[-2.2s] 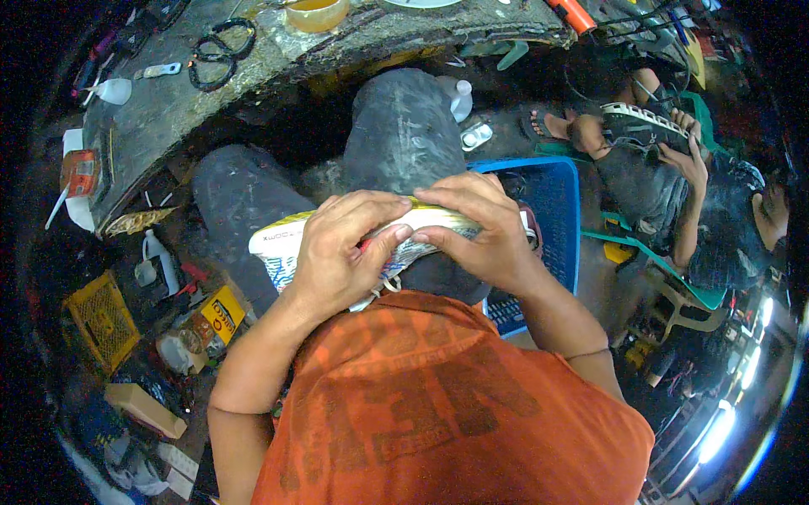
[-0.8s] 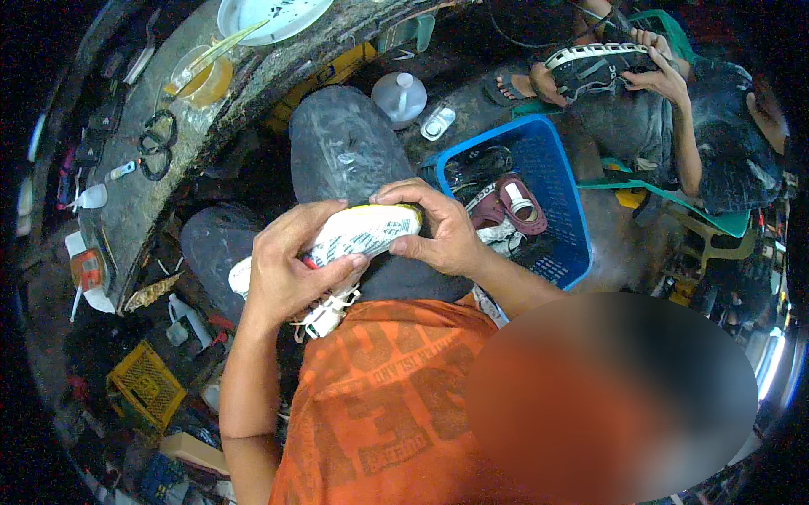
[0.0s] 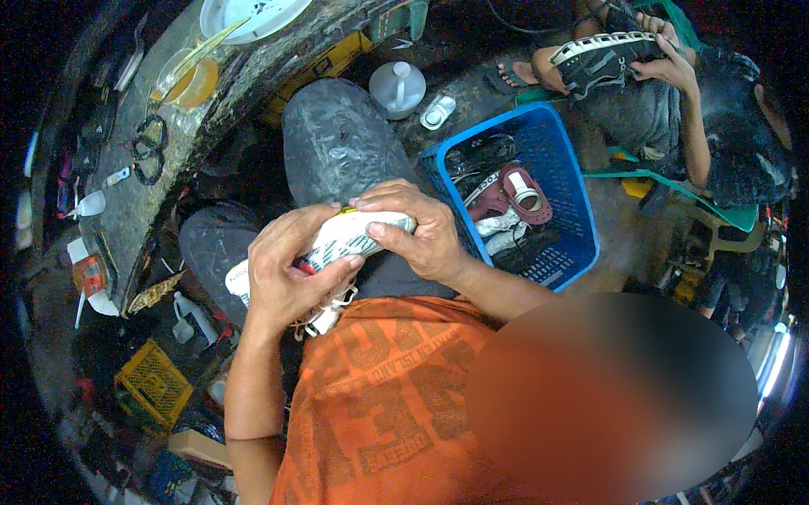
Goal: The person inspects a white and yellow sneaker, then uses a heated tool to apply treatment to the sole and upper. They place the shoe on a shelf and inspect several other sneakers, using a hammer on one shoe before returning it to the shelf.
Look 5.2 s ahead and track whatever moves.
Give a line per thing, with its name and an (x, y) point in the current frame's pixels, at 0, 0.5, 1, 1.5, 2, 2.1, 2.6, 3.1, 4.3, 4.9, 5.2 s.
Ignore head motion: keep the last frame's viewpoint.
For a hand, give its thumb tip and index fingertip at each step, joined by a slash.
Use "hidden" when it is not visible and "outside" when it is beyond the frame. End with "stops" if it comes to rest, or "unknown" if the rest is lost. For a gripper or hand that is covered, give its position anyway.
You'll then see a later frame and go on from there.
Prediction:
white patterned sneaker with yellow sole: (329, 250) (330, 246) (327, 250) (328, 255) (321, 255) (318, 254) (318, 254) (318, 265) (314, 263) (319, 258) (310, 265)
left hand: (352, 260)/(336, 213) (355, 260)/(336, 211) (358, 262)/(338, 209) (347, 240)/(339, 213) (345, 244)/(331, 211) (341, 242)/(324, 212) (343, 235)/(318, 198) (343, 243)/(331, 224) (334, 243)/(311, 220) (340, 234)/(321, 215) (325, 242)/(298, 199)
right hand: (369, 233)/(359, 211) (383, 231)/(378, 208) (374, 260)/(374, 179) (367, 233)/(357, 210) (369, 244)/(355, 209) (365, 244)/(350, 208) (362, 240)/(352, 205) (362, 234)/(357, 217) (338, 196)/(334, 200) (337, 210)/(341, 209) (331, 219)/(347, 205)

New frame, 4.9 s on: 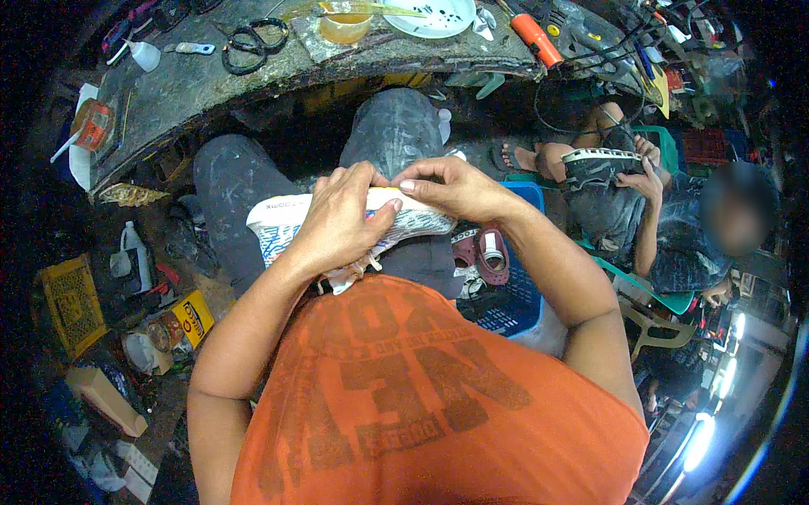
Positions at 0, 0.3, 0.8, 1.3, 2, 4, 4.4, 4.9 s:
white patterned sneaker with yellow sole: (360, 223) (353, 224) (335, 230) (330, 219) (331, 229) (216, 264) (215, 229) hidden
left hand: (395, 209)/(381, 189) (382, 209)/(375, 165) (299, 250)/(272, 220) (324, 214)/(287, 160) (302, 213)/(281, 177) (163, 247)/(143, 187) (160, 194)/(158, 154) unknown
right hand: (402, 189)/(394, 193) (398, 192)/(405, 190) (397, 262)/(398, 206) (353, 125)/(330, 145) (320, 188)/(303, 155) (185, 243)/(175, 149) (192, 223)/(212, 106) unknown

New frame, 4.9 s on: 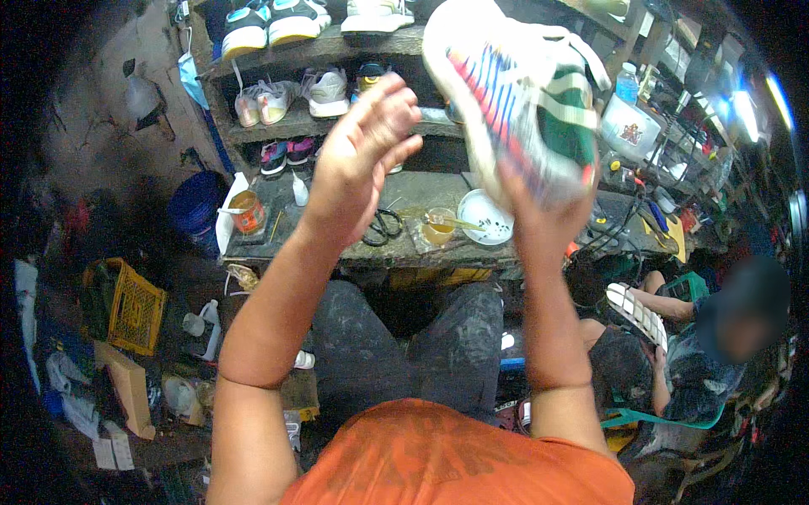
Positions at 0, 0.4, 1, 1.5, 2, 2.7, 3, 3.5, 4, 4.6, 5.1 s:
white patterned sneaker with yellow sole: (516, 101) (475, 12) (482, 21) (482, 21) hidden hidden hidden hidden hidden hidden hidden
white patterned sneaker with yellow sole: hidden outside outside (620, 14) (421, 235) (356, 339) (353, 336) (368, 334) (408, 327) (410, 336) (411, 343)
left hand: (385, 116)/(403, 105) (356, 286)/(355, 301) (351, 341)/(332, 310) (351, 340)/(331, 311) (300, 210)/(390, 200) (337, 338)/(351, 296) (352, 314)/(344, 274) (367, 311)/(365, 268) (421, 354)/(395, 304) (414, 347)/(404, 315) (409, 356)/(408, 331)
right hand: (496, 165)/(563, 128) (476, 8)/(494, 6) outside (626, 17)/(632, 20) (489, 301)/(507, 272) (362, 354)/(373, 286) (376, 317)/(369, 292) (393, 315)/(370, 251) (426, 321)/(432, 285) (430, 336)/(431, 301) (433, 350)/(437, 311)

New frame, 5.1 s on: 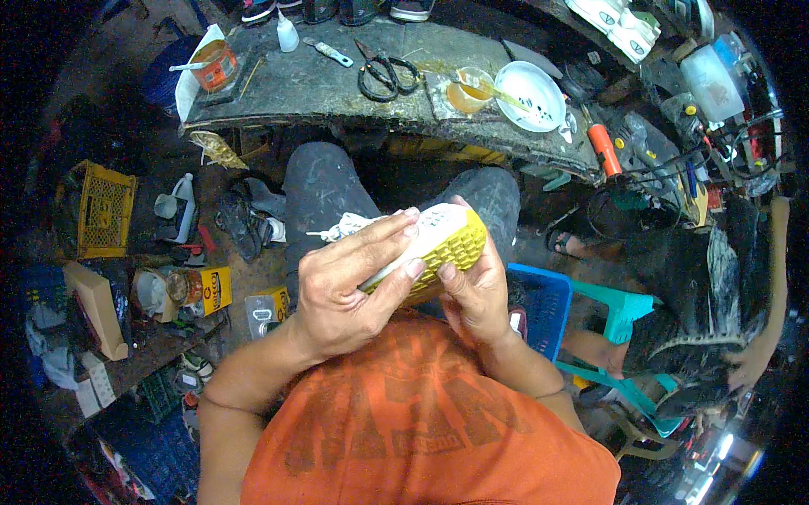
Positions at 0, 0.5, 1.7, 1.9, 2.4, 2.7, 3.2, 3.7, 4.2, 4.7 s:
white patterned sneaker with yellow sole: (415, 250) (397, 269) (384, 273) (389, 275) (379, 268) (375, 268) (380, 244) (384, 237) (391, 264) (388, 273)
left hand: (410, 269)/(413, 232) (413, 314)/(412, 270) (418, 314)/(418, 289) (421, 320)/(410, 289) (421, 315)/(415, 291) (429, 313)/(425, 290) (394, 230)/(403, 202) (402, 186)/(381, 148) (421, 241)/(396, 162) (419, 255)/(382, 167)
right hand: (443, 266)/(452, 202) (437, 313)/(455, 219) (450, 327)/(462, 229) (447, 317)/(440, 280) (447, 318)/(435, 277) (443, 303)/(434, 279) (433, 199)/(426, 163) (427, 144)/(424, 106) (440, 179)/(441, 120) (434, 196)/(432, 150)

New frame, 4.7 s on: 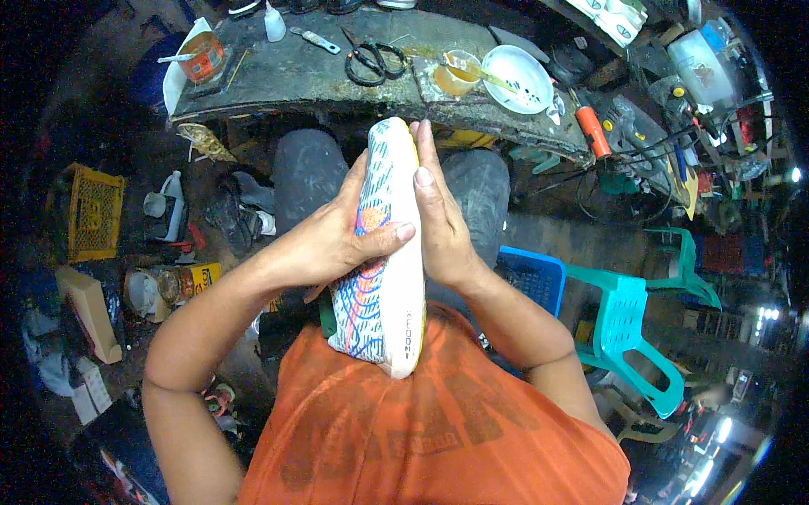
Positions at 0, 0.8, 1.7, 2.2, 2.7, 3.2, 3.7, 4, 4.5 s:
white patterned sneaker with yellow sole: (380, 252) (371, 259) (372, 257) (366, 259) (364, 274) (360, 261) (314, 261) (331, 236) (297, 210)
left hand: (411, 231)/(372, 148) (390, 235)/(359, 172) (385, 274)/(338, 176) (383, 272)/(320, 188) (376, 270)/(315, 199) (336, 235)/(320, 200) (350, 211)/(415, 256) (217, 212)/(279, 192) (254, 197)/(254, 169)
right hand: (424, 171)/(421, 130) (398, 212)/(391, 160) (399, 264)/(400, 182) (395, 283)/(396, 199) (402, 308)/(395, 238) (417, 352)/(420, 229) (456, 300)/(483, 168) (429, 287)/(441, 226) (383, 249)/(376, 226)

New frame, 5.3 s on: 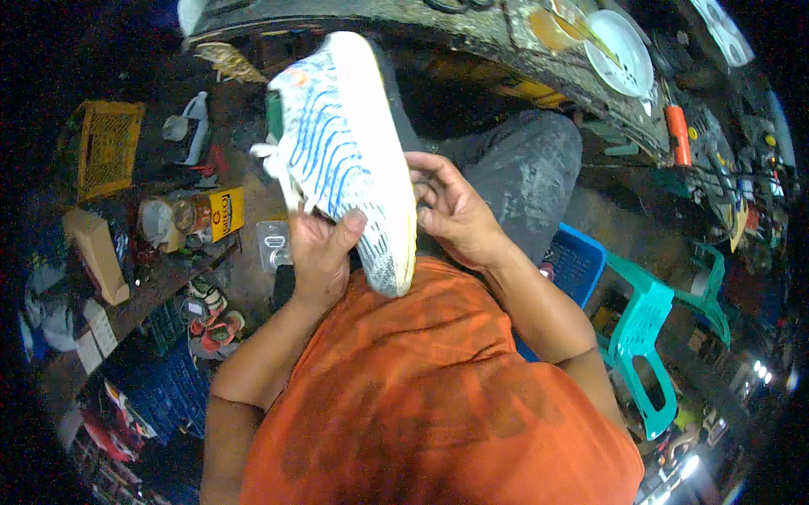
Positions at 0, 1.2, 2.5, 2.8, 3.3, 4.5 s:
white patterned sneaker with yellow sole: (344, 162) (356, 197) (358, 193) (355, 193) (357, 194) (363, 192)
left hand: (351, 214)/(339, 177) (354, 240)/(372, 200) (363, 235)/(384, 209) (366, 227)/(380, 203) (348, 260)/(363, 211) (353, 268)/(367, 213)
right hand: (406, 224)/(401, 161) (378, 257)/(404, 182) (366, 241)/(394, 188) (373, 226)/(399, 190) (376, 266)/(392, 187) (375, 295)/(388, 173)

